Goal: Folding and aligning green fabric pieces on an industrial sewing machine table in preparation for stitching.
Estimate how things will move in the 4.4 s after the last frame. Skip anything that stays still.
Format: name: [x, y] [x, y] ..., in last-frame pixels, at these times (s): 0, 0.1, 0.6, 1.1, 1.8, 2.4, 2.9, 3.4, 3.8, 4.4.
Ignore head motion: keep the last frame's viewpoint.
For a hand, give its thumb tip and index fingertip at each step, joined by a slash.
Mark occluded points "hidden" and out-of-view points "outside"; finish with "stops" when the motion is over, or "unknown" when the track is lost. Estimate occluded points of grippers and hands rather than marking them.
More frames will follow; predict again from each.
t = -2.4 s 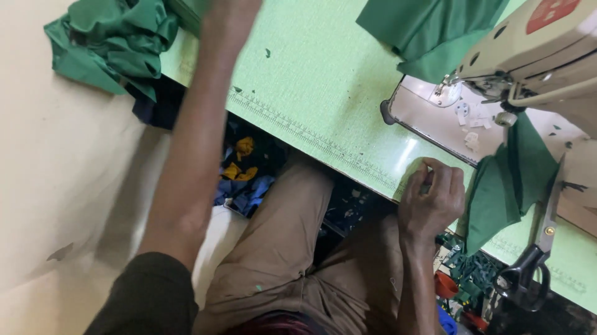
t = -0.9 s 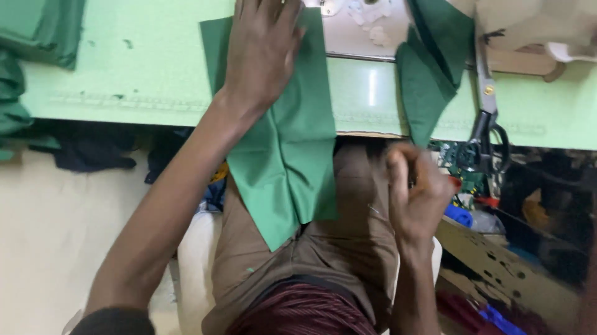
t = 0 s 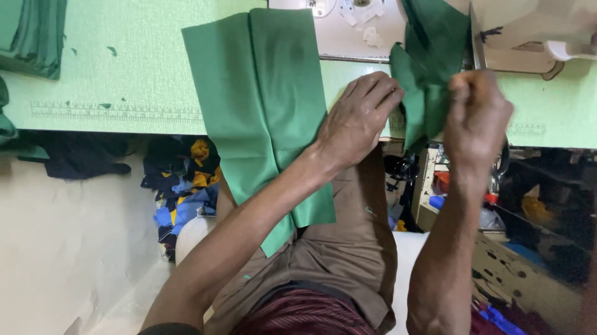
large green fabric panel: [264, 121] [264, 121] [264, 121] [267, 121] [270, 131] [266, 121] [256, 103] [265, 111] [255, 86] hidden
small green fabric triangle: [438, 100] [469, 93] [355, 110] [299, 47] [305, 57] [312, 42] [303, 29] hidden hidden hidden
left hand: [377, 106]/[402, 89] [382, 108]/[401, 89] [336, 114]/[333, 110] [298, 3]/[293, 8] [304, 40]/[300, 23] [320, 57]/[312, 14] [319, 49]/[308, 10] [310, 74]/[305, 36] [301, 34]/[299, 17] unknown
right hand: [460, 78]/[455, 87] [497, 72]/[493, 89] [359, 125]/[364, 107] [310, 74]/[313, 67] [314, 75]/[311, 80] [329, 16]/[322, 5] [537, 65]/[551, 66] [396, 75]/[398, 66] [291, 140]/[286, 120] [348, 44]/[345, 35]

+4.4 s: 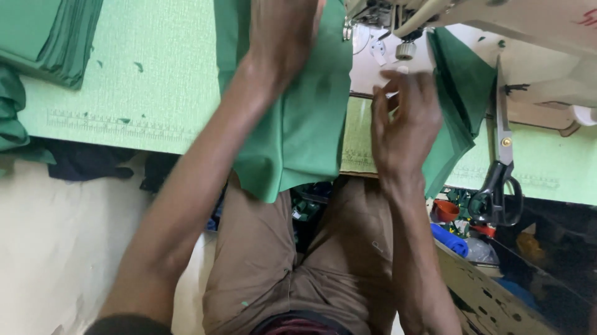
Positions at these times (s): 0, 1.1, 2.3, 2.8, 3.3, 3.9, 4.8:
large green fabric panel: hidden [264, 85] [265, 83] [268, 90] [276, 74] [274, 82] [259, 92]
small green fabric triangle: hidden hidden hidden hidden [425, 136] [396, 140] [328, 119]
small white label: [395, 71] [347, 97] [341, 78] [339, 48] hidden hidden hidden
right hand: [375, 89]/[374, 82] [356, 96]/[361, 96] [362, 84]/[360, 77] [359, 64]/[348, 49] [416, 148]/[434, 147] [398, 150]/[414, 149] [324, 140]/[329, 150]

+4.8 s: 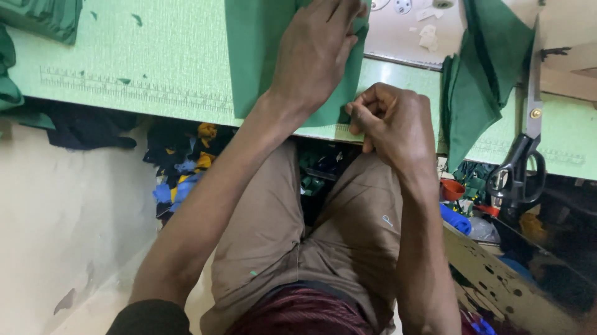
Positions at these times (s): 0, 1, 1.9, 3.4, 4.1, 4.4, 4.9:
large green fabric panel: [275, 47] [292, 19] [277, 11] outside outside outside outside
small green fabric triangle: [350, 79] [352, 75] [359, 35] outside hidden hidden hidden
left hand: [354, 36]/[360, 16] [354, 79]/[363, 41] [367, 36]/outside [353, 17]/[354, 11] outside outside outside
right hand: [345, 103]/[350, 113] [380, 39]/[374, 17] [401, 17]/outside [573, 91]/[557, 99] [393, 94]/[388, 89] [391, 93]/[387, 90] [383, 94]/[378, 88]

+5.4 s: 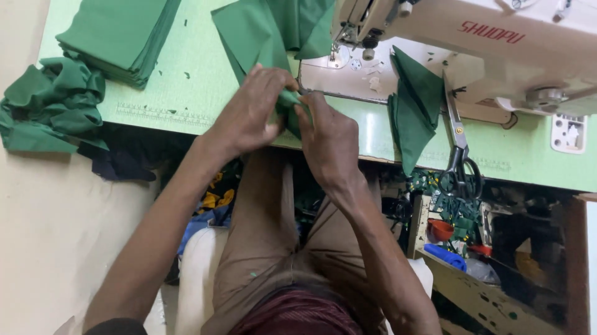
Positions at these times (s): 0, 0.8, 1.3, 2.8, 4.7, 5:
large green fabric panel: [257, 51] [297, 145] [294, 133] [295, 147] [287, 119] [287, 127]
small green fabric triangle: hidden hidden [401, 122] [325, 96] [323, 73] [328, 70]
left hand: [279, 119]/[295, 90] [312, 54]/[320, 51] [393, 131]/[402, 125] [317, 86]/[317, 82] [333, 85]/[331, 61] [332, 104]/[334, 76]
right hand: [298, 110]/[304, 104] [388, 169]/[388, 170] [409, 122]/[409, 125] [325, 123]/[324, 124] unknown

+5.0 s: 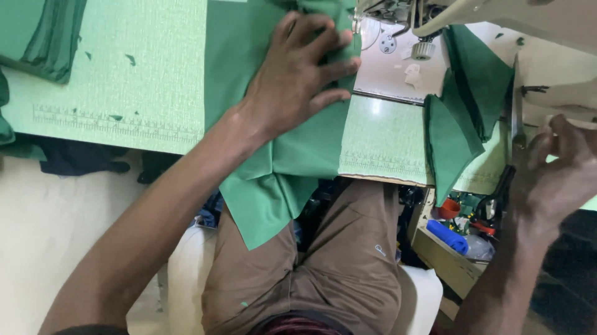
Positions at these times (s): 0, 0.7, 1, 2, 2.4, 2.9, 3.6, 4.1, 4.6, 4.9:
large green fabric panel: [285, 135] [285, 106] [294, 91] [276, 76] [276, 76] [276, 76] [269, 76] [279, 82] [282, 76] [284, 72]
small white label: hidden hidden [419, 75] [415, 75] [378, 97] [378, 78] [355, 76] [354, 42] hidden hidden
right hand: [554, 131]/[544, 125] [313, 165]/[315, 144] [355, 129]/[349, 123] [415, 81]/[415, 87] [386, 97]/[377, 100] [381, 76]/[380, 82] [372, 76]/[373, 76] [375, 59]/[364, 42] [446, 137]/[456, 138] [441, 135]/[444, 142]

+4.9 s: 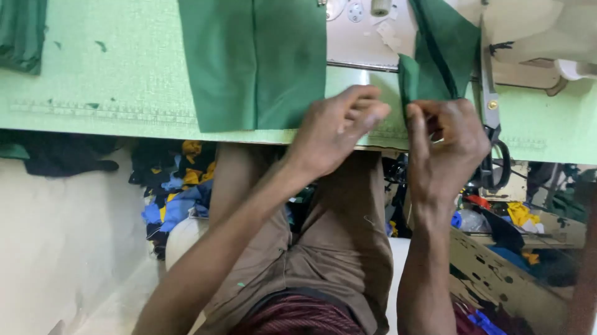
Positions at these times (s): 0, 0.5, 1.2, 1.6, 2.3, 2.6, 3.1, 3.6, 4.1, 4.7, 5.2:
large green fabric panel: [255, 51] [255, 51] [237, 65] [249, 49] [244, 24] [238, 19] outside outside outside outside outside
large green fabric panel: hidden hidden hidden hidden hidden hidden hidden hidden hidden outside [198, 7]
small green fabric triangle: [409, 86] [306, 120] [317, 90] [321, 90] [319, 62] [317, 42] [314, 12] hidden hidden hidden hidden
left hand: [378, 106]/[378, 95] [309, 92]/[315, 84] [314, 59]/[317, 42] [323, 93]/[322, 61] [321, 74]/[322, 33] [327, 51]/[323, 10] [311, 55]/[318, 41] outside/[311, 0] [314, 4]/[321, 2] outside [259, 101]/[268, 72]
right hand: [412, 102]/[415, 108] [312, 138]/[314, 140] [323, 109]/[326, 116] [337, 85]/[332, 80] [338, 34]/[330, 10] [353, 18]/outside [348, 54]/[328, 28] [541, 114]/[559, 79] [410, 98]/[402, 95] [333, 100]/[331, 96] [285, 110]/[261, 58]

